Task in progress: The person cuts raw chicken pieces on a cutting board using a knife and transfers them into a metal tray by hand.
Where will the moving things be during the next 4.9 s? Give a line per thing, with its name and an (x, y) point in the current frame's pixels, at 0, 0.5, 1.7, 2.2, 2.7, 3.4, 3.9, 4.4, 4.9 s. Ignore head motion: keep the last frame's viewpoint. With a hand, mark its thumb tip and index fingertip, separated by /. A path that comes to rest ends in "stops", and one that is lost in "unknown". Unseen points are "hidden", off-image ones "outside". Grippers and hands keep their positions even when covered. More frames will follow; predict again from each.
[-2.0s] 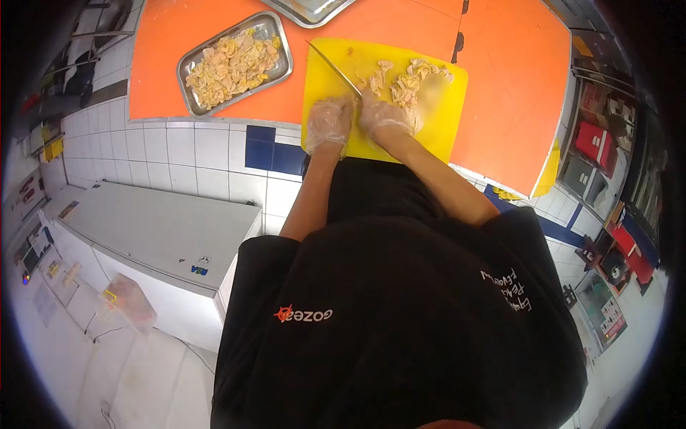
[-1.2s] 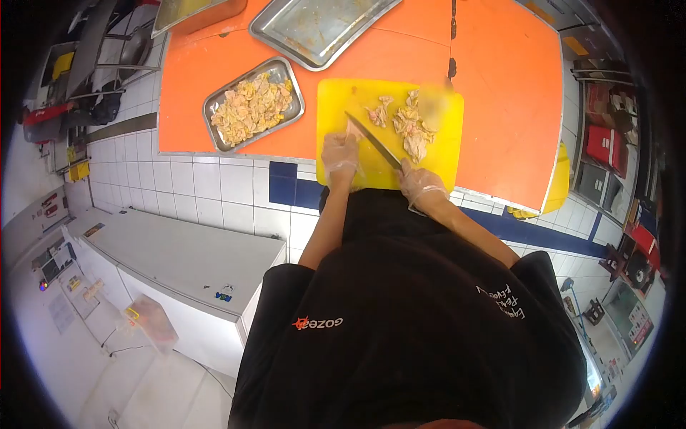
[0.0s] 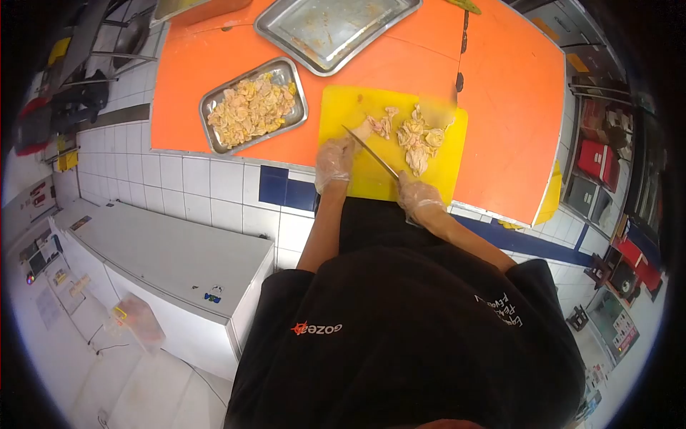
large kitchen knife with yellow handle: (384, 163) (385, 164) (390, 165) (361, 137) (370, 144) (377, 156) (358, 153) (375, 169) (362, 156)
raw chicken strip, cut into bits: (360, 132) (360, 134) (354, 142) (354, 138) (352, 141) stops
left hand: (350, 143)/(347, 143) (349, 145)/(349, 143) (344, 144)/(337, 145) (344, 145)/(343, 140) (342, 146)/(341, 143) (344, 154)/(341, 156) stops
right hand: (403, 188)/(407, 184) (399, 184)/(401, 180) (401, 184)/(408, 183) (378, 161)/(381, 156) (390, 170)/(392, 165) (391, 180)/(396, 177) (377, 179)/(378, 170) (392, 194)/(393, 178) (383, 183)/(382, 173)

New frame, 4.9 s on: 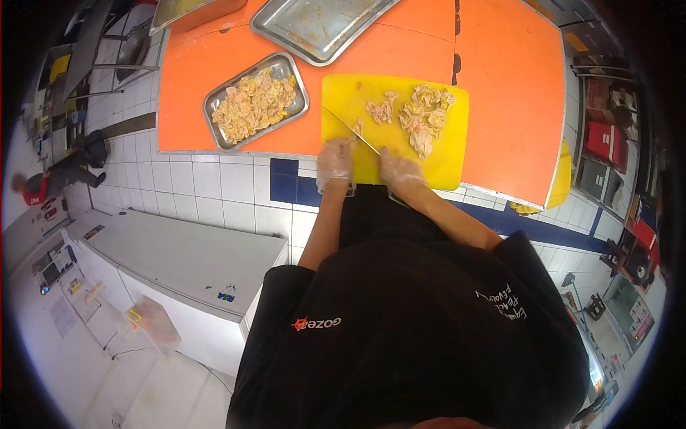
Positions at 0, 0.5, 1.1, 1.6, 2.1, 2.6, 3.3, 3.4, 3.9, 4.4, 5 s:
large kitchen knife with yellow handle: (366, 142) (381, 145) (366, 139) (390, 149) (398, 141) (410, 139) (413, 134) (414, 133) (414, 132) (405, 125) (380, 128)
raw chicken strip, cut into bits: (356, 130) (352, 134) (357, 127) (347, 135) (366, 120) (362, 105) (239, 94) hidden hidden hidden hidden
small clump of cut chicken: (382, 108) (382, 108) (382, 108) (382, 108) (370, 124) (367, 121) (362, 117) (362, 117) (335, 118) (247, 92) hidden
left hand: (348, 145)/(347, 144) (344, 141)/(343, 136) (351, 136)/(350, 136) (346, 134)/(343, 132) (367, 130)/(357, 110) (368, 115)/(367, 102) (260, 94)/(250, 82) (296, 105)/(292, 87) (339, 116)/(341, 112) (270, 105)/(250, 89) (268, 36)/(263, 44)
right hand: (388, 167)/(387, 157) (397, 168)/(402, 164) (384, 163)/(386, 156) (405, 170)/(409, 165) (407, 158)/(413, 152) (416, 158)/(424, 156) (417, 152)/(425, 148) (418, 151)/(426, 146) (417, 150)/(423, 146) (406, 144)/(415, 141) (375, 142)/(382, 148)

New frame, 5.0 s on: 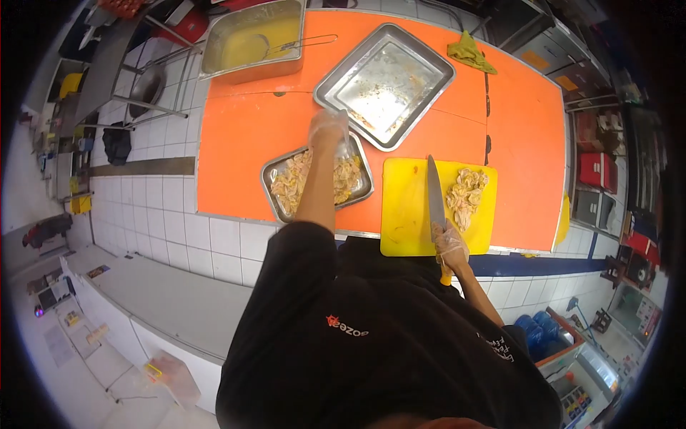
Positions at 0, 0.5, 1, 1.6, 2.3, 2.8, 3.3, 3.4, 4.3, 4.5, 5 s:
large kitchen knife with yellow handle: (437, 211) (441, 219) (430, 214) (432, 211) (469, 226) (470, 247) (491, 253) (491, 253) (485, 252) (477, 244) (457, 243)
large empty metal tray: (385, 86) (421, 92) (238, 25) (235, 32) (259, 31) stops
raw chicken skin piece: hidden hidden hidden hidden hidden hidden hidden hidden (461, 185) (464, 192) (435, 205)
left hand: (342, 116)/(332, 121) (360, 105)/(359, 112) (221, 70)/(225, 69) (234, 64)/(238, 61) (286, 126)/(278, 120) (476, 194)/(479, 188) (452, 189)/(450, 181) (460, 192)/(457, 185) (460, 180)/(450, 171) (461, 198)/(462, 184) (424, 211)/(414, 199)
right hand: (436, 224)/(437, 228) (436, 233)/(437, 237) (426, 229)/(427, 233) (428, 228)/(431, 229) (463, 241)/(465, 244) (468, 268)/(466, 266) (488, 270)/(482, 266) (488, 269)/(482, 265) (484, 267)/(479, 263) (474, 263)/(473, 259) (460, 260)/(461, 259)

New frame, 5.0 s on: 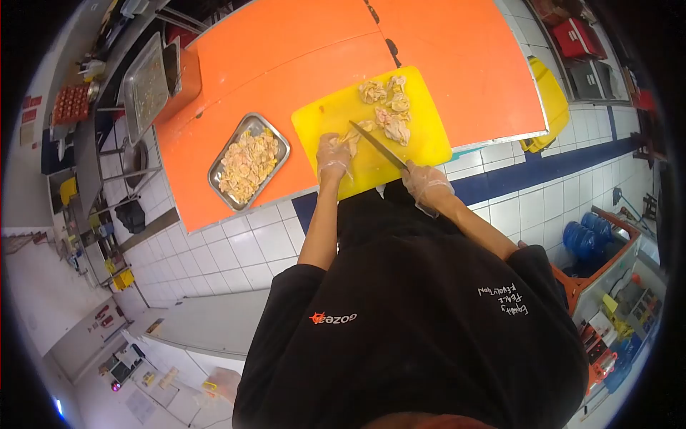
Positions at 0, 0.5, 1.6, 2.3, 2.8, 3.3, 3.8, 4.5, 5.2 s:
large kitchen knife with yellow handle: (392, 158) (384, 150) (391, 139) (378, 155) (381, 160) (387, 161) (385, 161) (384, 137) (338, 136)
raw chicken skin piece: (358, 132) (359, 128) (358, 132) (357, 138) (357, 141) (356, 144) (356, 140) (350, 137) (343, 141)
left hand: (346, 143)/(335, 137) (355, 140)/(355, 136) (344, 126)/(338, 126) (348, 150)/(345, 149) (350, 150)/(349, 148) (351, 149)/(349, 151) (350, 148)/(347, 148) (336, 133)/(331, 141) (342, 150)/(342, 150)
right hand: (403, 175)/(410, 175) (399, 168)/(403, 167) (399, 160)/(407, 160) (393, 172)/(401, 169) (393, 173)/(396, 169) (401, 176)/(401, 168) (400, 177)/(405, 172) (394, 158)/(400, 153) (361, 155)/(362, 149)

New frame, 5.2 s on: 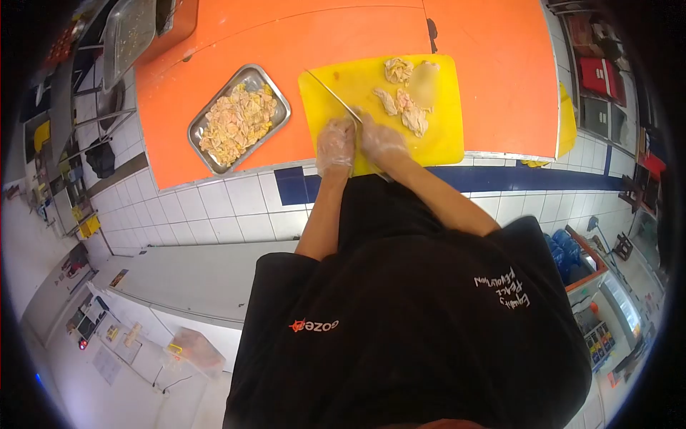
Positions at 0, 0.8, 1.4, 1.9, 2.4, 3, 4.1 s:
large kitchen knife with yellow handle: (349, 110) (391, 150) (390, 150) (398, 127) (379, 143) (385, 150) (402, 127)
raw chicken skin piece: (355, 118) (362, 125) (353, 119) (359, 108) (352, 120) (352, 127) (336, 118)
left hand: (352, 127)/(351, 127) (352, 128)/(353, 129) (349, 125)/(341, 119) (357, 107)/(347, 112) (343, 129)/(333, 128) (345, 129)/(338, 131) (334, 121)/(330, 117)
right hand: (372, 137)/(373, 130) (400, 170)/(404, 162) (404, 175)/(409, 167) (405, 153)/(412, 150) (397, 164)/(402, 161) (400, 172)/(403, 163) (413, 149)/(419, 145)

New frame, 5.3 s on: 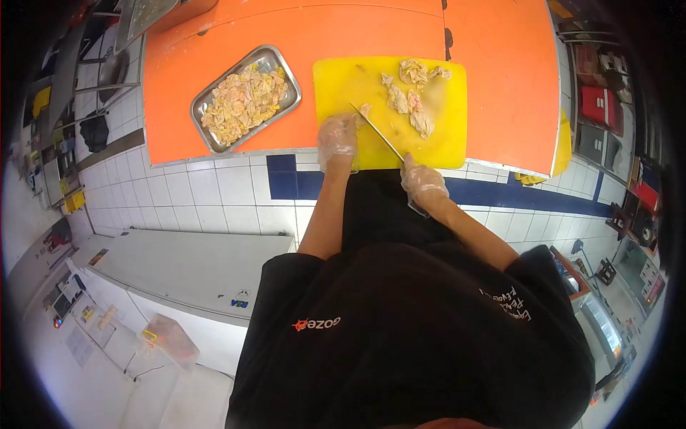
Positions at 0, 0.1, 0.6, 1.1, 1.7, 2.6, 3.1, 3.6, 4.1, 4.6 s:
large kitchen knife with yellow handle: (390, 145) (373, 125) (420, 130) (429, 132) (431, 128) (411, 143) (404, 146) (383, 122) (389, 130) (378, 115)
raw chicken skin piece: (361, 113) (361, 111) (371, 104) (386, 101) (243, 95) hidden hidden hidden hidden hidden
small raw chicken piece: hidden hidden hidden (401, 104) (401, 104) (360, 116) (373, 116) stops
left hand: (352, 118)/(348, 118) (358, 123)/(353, 123) (372, 106)/(370, 98) (384, 105)/(382, 97) (266, 100)/(259, 87) (370, 118)/(363, 116) (376, 116)/(367, 116) (368, 117)/(365, 120) (367, 114)/(362, 117) (366, 114)/(362, 115)
right hand: (406, 169)/(408, 163) (394, 154)/(396, 147) (422, 153)/(428, 150) (432, 154)/(439, 152) (433, 147)/(440, 144) (419, 165)/(426, 165) (414, 168)/(419, 166) (399, 152)/(403, 150) (402, 155)/(405, 149) (394, 145)/(398, 138)

